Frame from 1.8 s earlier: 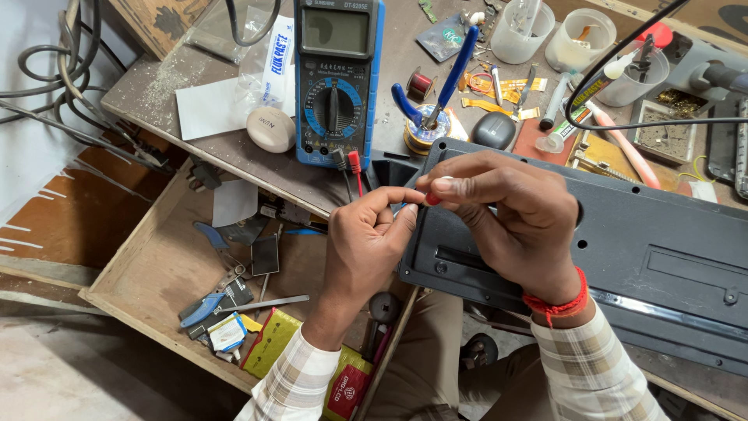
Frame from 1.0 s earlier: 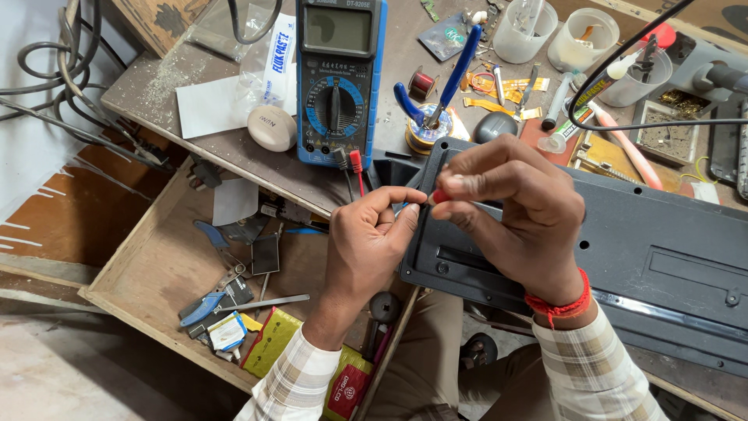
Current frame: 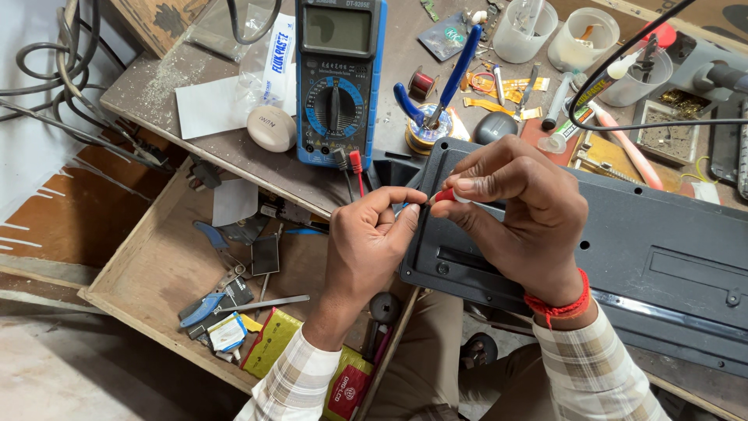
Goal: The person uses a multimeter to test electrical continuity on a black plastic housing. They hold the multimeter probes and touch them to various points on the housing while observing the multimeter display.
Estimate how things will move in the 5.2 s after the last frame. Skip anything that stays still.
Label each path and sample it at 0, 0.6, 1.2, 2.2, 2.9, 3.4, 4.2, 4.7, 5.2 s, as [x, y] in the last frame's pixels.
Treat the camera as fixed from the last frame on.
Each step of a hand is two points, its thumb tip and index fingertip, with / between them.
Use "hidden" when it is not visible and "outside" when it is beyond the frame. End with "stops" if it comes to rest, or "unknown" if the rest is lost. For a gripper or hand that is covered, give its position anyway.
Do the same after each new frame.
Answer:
red precision screwdriver with white cap: [443, 195] [435, 197] [432, 199] [429, 199] [433, 199] [434, 196] [437, 198] [441, 195] [471, 165]
left hand: [415, 208]/[420, 198] [414, 208]/[420, 199] [415, 208]/[421, 199] [416, 207]/[416, 197] [415, 207]/[418, 199] [414, 208]/[418, 200] [416, 208]/[420, 200] [416, 207]/[422, 198] [402, 192]/[408, 188]
right hand: [434, 207]/[461, 187] [434, 219]/[454, 189] [440, 208]/[450, 192] [434, 209]/[448, 193] [433, 203]/[448, 190] [435, 196]/[450, 187] [439, 198]/[456, 192] [433, 201]/[466, 189] [460, 168]/[504, 150]

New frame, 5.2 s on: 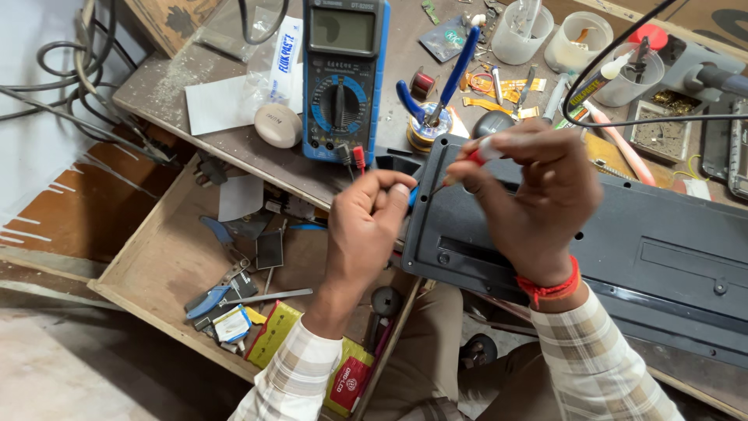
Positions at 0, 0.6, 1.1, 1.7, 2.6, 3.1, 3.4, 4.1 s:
red precision screwdriver with white cap: [470, 161] [505, 158] [507, 155] [516, 153] [518, 84] [508, 88] [498, 88] [496, 93]
left hand: [402, 189]/[409, 186] [364, 180]/[384, 165] [369, 183]/[383, 165] [421, 148]/[427, 142] [461, 137]/[460, 124] [461, 136]/[458, 128] [456, 138]/[453, 130] [454, 140]/[455, 130]
right hand: [459, 164]/[502, 147] [510, 140]/[567, 131] [509, 142]/[567, 129] [518, 137]/[573, 129] [514, 66]/[573, 53] [502, 76]/[558, 60] [490, 85]/[540, 62] [490, 85]/[541, 60]

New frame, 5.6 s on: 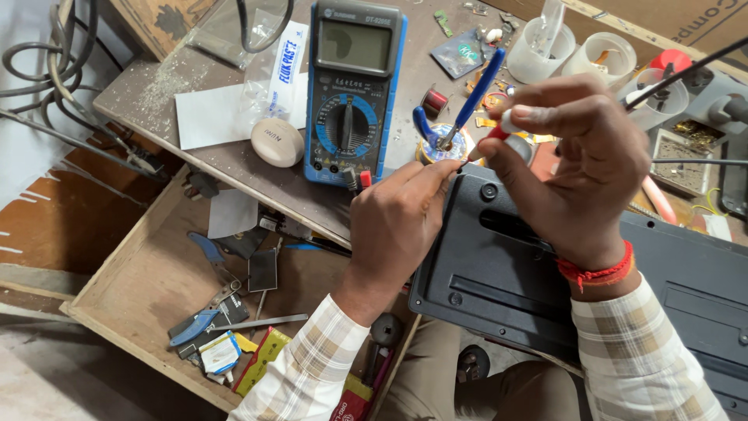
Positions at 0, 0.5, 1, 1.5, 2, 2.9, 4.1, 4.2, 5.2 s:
red precision screwdriver with white cap: [494, 137] [477, 138] [456, 138] [457, 133] [472, 130] [485, 136] [491, 129] [495, 130] [488, 132]
left hand: [450, 174]/[455, 158] [441, 172]/[446, 158] [427, 174]/[432, 163] [427, 168]/[430, 157] [430, 166]/[432, 155] [442, 175]/[444, 153] [431, 181]/[446, 160] stops
right hand: [487, 141]/[522, 115] [481, 138]/[510, 125] [453, 141]/[469, 127] [454, 139]/[476, 131] [470, 123]/[499, 116] [487, 133]/[522, 124] [495, 133]/[535, 117] [488, 126]/[537, 108] [479, 143]/[529, 120]

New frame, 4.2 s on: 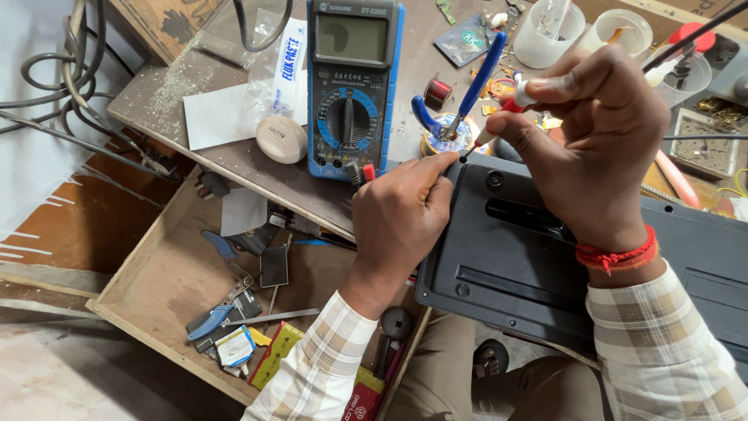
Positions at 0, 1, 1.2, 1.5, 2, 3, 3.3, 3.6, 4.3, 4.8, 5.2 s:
right hand: [492, 114]/[544, 91] [485, 132]/[535, 104] [481, 118]/[535, 94] [493, 119]/[528, 104] [482, 125]/[521, 109] [476, 127]/[532, 98] [485, 124]/[526, 106] [479, 135]/[523, 112] [470, 120]/[521, 104] [478, 115]/[532, 110] [474, 118]/[532, 106]

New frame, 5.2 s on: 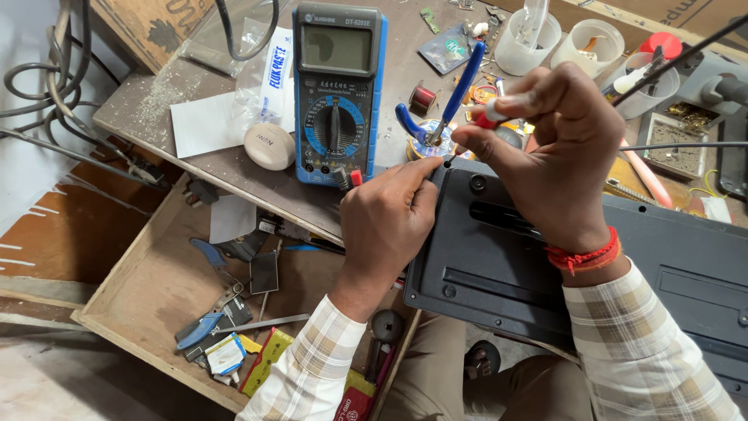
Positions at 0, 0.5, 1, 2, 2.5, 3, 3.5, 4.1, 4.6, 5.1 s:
red precision screwdriver with white cap: [480, 125] [481, 126] [477, 123] [471, 144] [674, 108] [535, 132] [567, 97] [623, 87] [622, 83] [613, 87]
left hand: [421, 178]/[436, 158] [421, 178]/[436, 158] [422, 176]/[436, 157] [408, 174]/[421, 160] [407, 157]/[409, 147] [417, 118]/[446, 119] [465, 129]/[467, 120] [489, 153]/[502, 140] [501, 163]/[509, 151] [503, 160]/[506, 151]
right hand: [457, 124]/[512, 112] [462, 129]/[517, 116] [458, 127]/[508, 108] [441, 140]/[498, 122] [637, 109]/outside [518, 143]/[550, 99] [552, 94]/[614, 56] [626, 81]/[710, 51] [622, 76]/[705, 49] [613, 84]/[702, 56]

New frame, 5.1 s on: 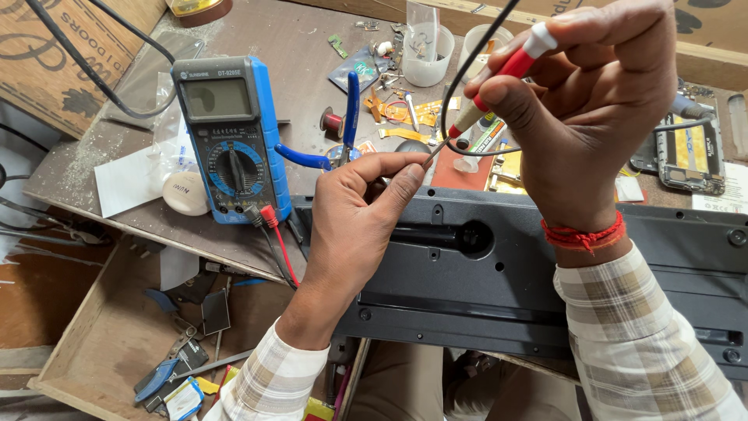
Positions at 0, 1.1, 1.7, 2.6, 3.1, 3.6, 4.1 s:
red precision screwdriver with white cap: [491, 92] [454, 119] [446, 130] [444, 151] [452, 150] [456, 157] [455, 159]
small silver screw: [425, 165] [436, 188] [434, 190] stops
left hand: [421, 171]/[428, 160] [429, 189]/[427, 179] [426, 188]/[425, 187] [420, 185]/[428, 175] [420, 188]/[434, 176] [427, 192]/[438, 177] [426, 191]/[440, 176]
right hand: [489, 90]/[559, 53] [444, 118]/[485, 78] [434, 139]/[479, 106] [431, 167]/[471, 133] [443, 157]/[475, 124] [453, 164]/[482, 133] [444, 164]/[473, 141]

